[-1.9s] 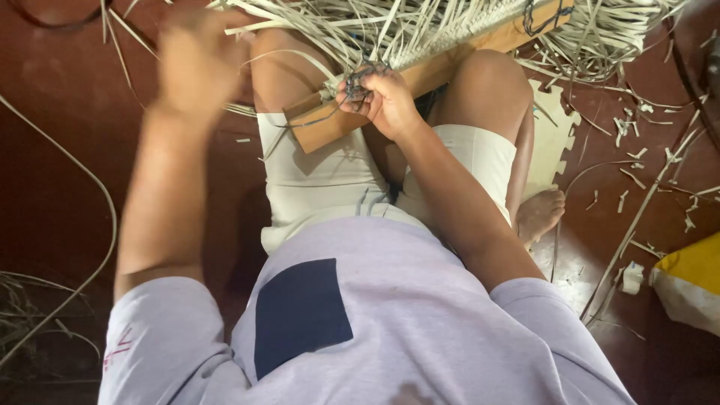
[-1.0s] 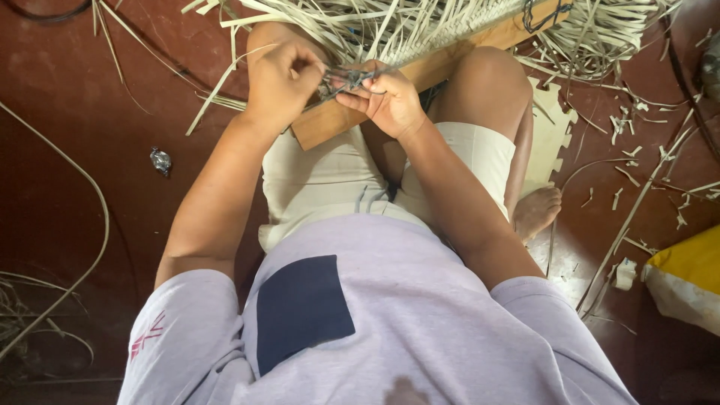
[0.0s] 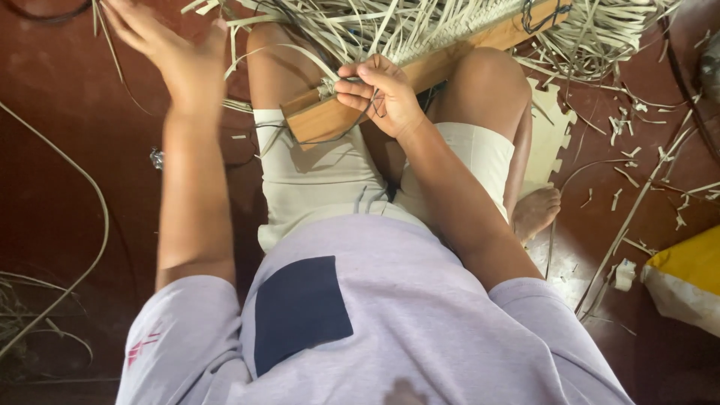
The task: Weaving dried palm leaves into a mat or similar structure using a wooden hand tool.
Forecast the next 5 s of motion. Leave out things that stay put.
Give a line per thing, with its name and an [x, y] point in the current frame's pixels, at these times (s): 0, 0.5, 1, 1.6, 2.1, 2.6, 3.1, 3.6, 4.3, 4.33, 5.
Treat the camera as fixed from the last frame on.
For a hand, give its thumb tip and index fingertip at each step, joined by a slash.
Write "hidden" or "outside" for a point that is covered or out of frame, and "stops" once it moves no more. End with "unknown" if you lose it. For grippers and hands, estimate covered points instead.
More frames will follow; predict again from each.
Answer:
dark tying cord: [358, 90] [356, 90] [333, 81] [362, 86] [344, 88] [348, 87] [323, 86] [288, 94] [302, 97] stops
left hand: [224, 24]/outside [349, 94]/[380, 53] [315, 74]/[314, 75] [351, 103]/[376, 41] [323, 94]/[340, 44] [336, 100]/[355, 83] [289, 97]/[290, 91] [240, 97]/[240, 92] [285, 141]/[285, 133] [284, 141]/[287, 129] [291, 144]/[294, 138]
right hand: [365, 68]/[369, 72] [363, 91]/[356, 74] [358, 79]/[350, 68] [369, 69]/[359, 67] [376, 61]/[381, 81] [376, 57]/[375, 74] [370, 76]/[379, 77] [338, 129]/[342, 106] [322, 129]/[325, 127] [321, 127]/[323, 125] [301, 121]/[312, 119]

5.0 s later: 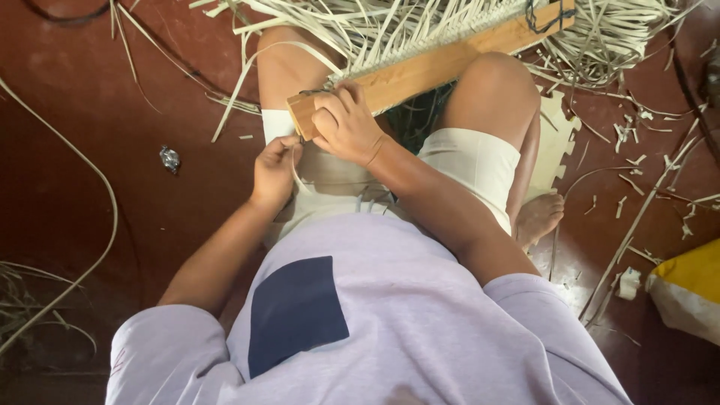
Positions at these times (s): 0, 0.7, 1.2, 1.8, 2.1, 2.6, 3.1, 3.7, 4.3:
dark tying cord: [306, 96] [306, 91] [310, 85] [321, 101] [319, 115] [333, 114] [334, 90] [310, 78] [310, 75]
left hand: [298, 146]/[301, 140] [291, 141]/[298, 139] [326, 152]/[322, 140] [320, 136]/[326, 148] [301, 112]/[320, 130] [327, 107]/[332, 97] [321, 101]/[325, 105] [349, 144]/[355, 142] [347, 128]/[346, 124]
right hand: [308, 122]/[320, 120] [314, 124]/[319, 116] [315, 123]/[319, 112] [317, 144]/[317, 122] [326, 129]/[330, 138] [334, 115]/[326, 114] [346, 81]/[339, 88] [306, 63]/[304, 76] [303, 61]/[305, 72]

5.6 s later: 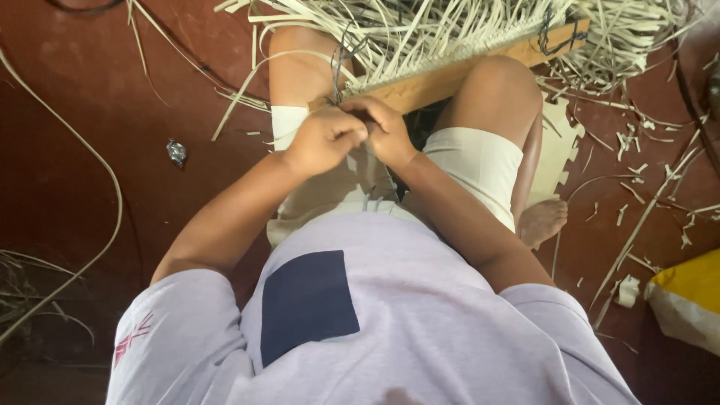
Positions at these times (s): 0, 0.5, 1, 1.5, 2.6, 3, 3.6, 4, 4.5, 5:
dark tying cord: [338, 81] [343, 81] [332, 102] [329, 104] [340, 113] [339, 120] [344, 105] [338, 114] [331, 111] [354, 103]
left hand: [364, 135]/[362, 140] [343, 108]/[365, 89] [322, 99]/[315, 99] [316, 89]/[316, 89] [333, 103]/[318, 120] [316, 105]/[312, 113] [331, 149]/[326, 150] [349, 152]/[361, 157] [339, 120]/[350, 135] [331, 106]/[331, 102]
right hand: [366, 122]/[341, 103] [343, 114]/[341, 108] [345, 111]/[332, 119] [338, 126]/[349, 138] [338, 123]/[352, 122] [342, 129]/[357, 137] [345, 107]/[354, 106] [334, 116]/[352, 112] [341, 139]/[357, 132] [343, 123]/[339, 101]

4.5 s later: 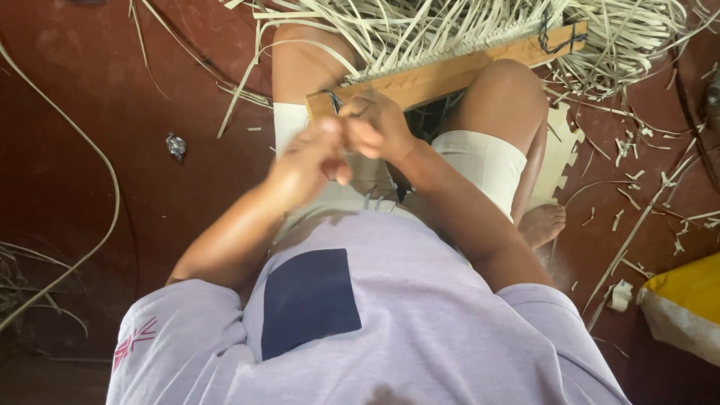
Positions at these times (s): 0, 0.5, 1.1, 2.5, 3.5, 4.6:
dark tying cord: [336, 106] [359, 98] [358, 93] [363, 103] [358, 105] [353, 117]
left hand: [345, 114]/[356, 129] [336, 100]/[336, 97] [338, 122]/[338, 109] [346, 113]/[345, 108] stops
right hand: [345, 134]/[362, 128] [347, 118]/[344, 96] [349, 109]/[342, 74] [353, 117]/[354, 86] [353, 125]/[349, 85] [366, 131]/[365, 134]

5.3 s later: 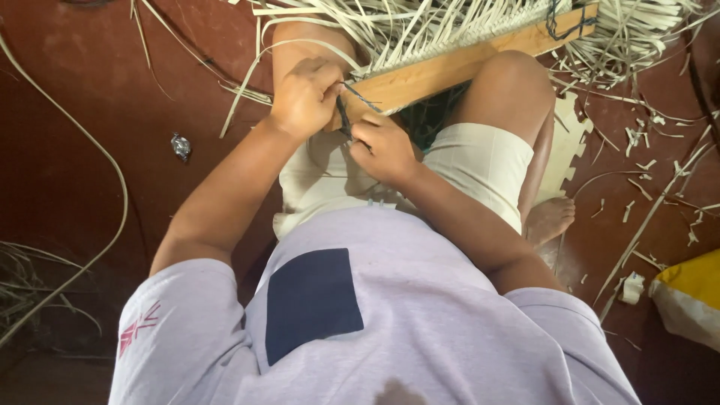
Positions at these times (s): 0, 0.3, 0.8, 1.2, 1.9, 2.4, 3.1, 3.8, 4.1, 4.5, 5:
dark tying cord: [344, 111] [348, 110] [350, 107] [347, 108] [342, 93] [339, 94] [340, 103] [341, 99] [353, 99] [351, 92] [355, 87]
left hand: [336, 87]/[337, 85] [332, 89]/[338, 79] [339, 86]/[339, 82] [340, 78]/[334, 77] [337, 77]/[331, 79] [333, 78]/[331, 79] [332, 103]/[331, 95] [352, 101]/[340, 102] [337, 97]/[339, 88] [333, 97]/[333, 91] [334, 98]/[344, 96]
right hand: [357, 144]/[357, 143] [365, 123]/[365, 121] [373, 107]/[373, 100] [359, 128]/[357, 123] [346, 128]/[344, 116] [346, 108]/[347, 81] [340, 106]/[347, 86] [345, 99]/[343, 99] [343, 97]/[342, 93] [348, 105]/[359, 75] [344, 109]/[357, 73]

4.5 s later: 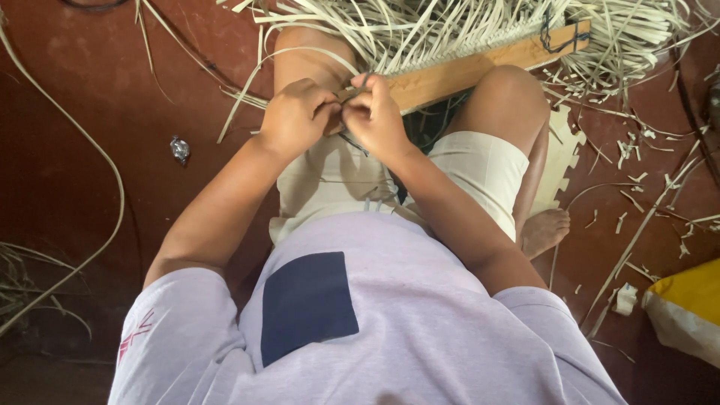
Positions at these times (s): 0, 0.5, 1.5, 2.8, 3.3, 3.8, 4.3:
wooden clamp with woven palm leaves: [452, 70] [449, 72] [449, 73] [444, 74] [457, 79] [467, 92] [489, 62]
dark tying cord: [349, 101] [352, 96] [344, 106] [333, 105] [343, 120] [342, 119] [300, 123]
left hand: [331, 105]/[331, 100] [332, 107]/[341, 105] [331, 109]/[334, 106] [312, 95]/[320, 100] [349, 143]/[334, 98] [339, 143]/[353, 98] [294, 131]/[305, 96]
right hand: [346, 114]/[357, 84] [342, 118]/[355, 83] [346, 115]/[361, 80] [341, 130]/[336, 115] [432, 107]/[420, 120] [512, 81]/[490, 70] [582, 54]/[563, 33]

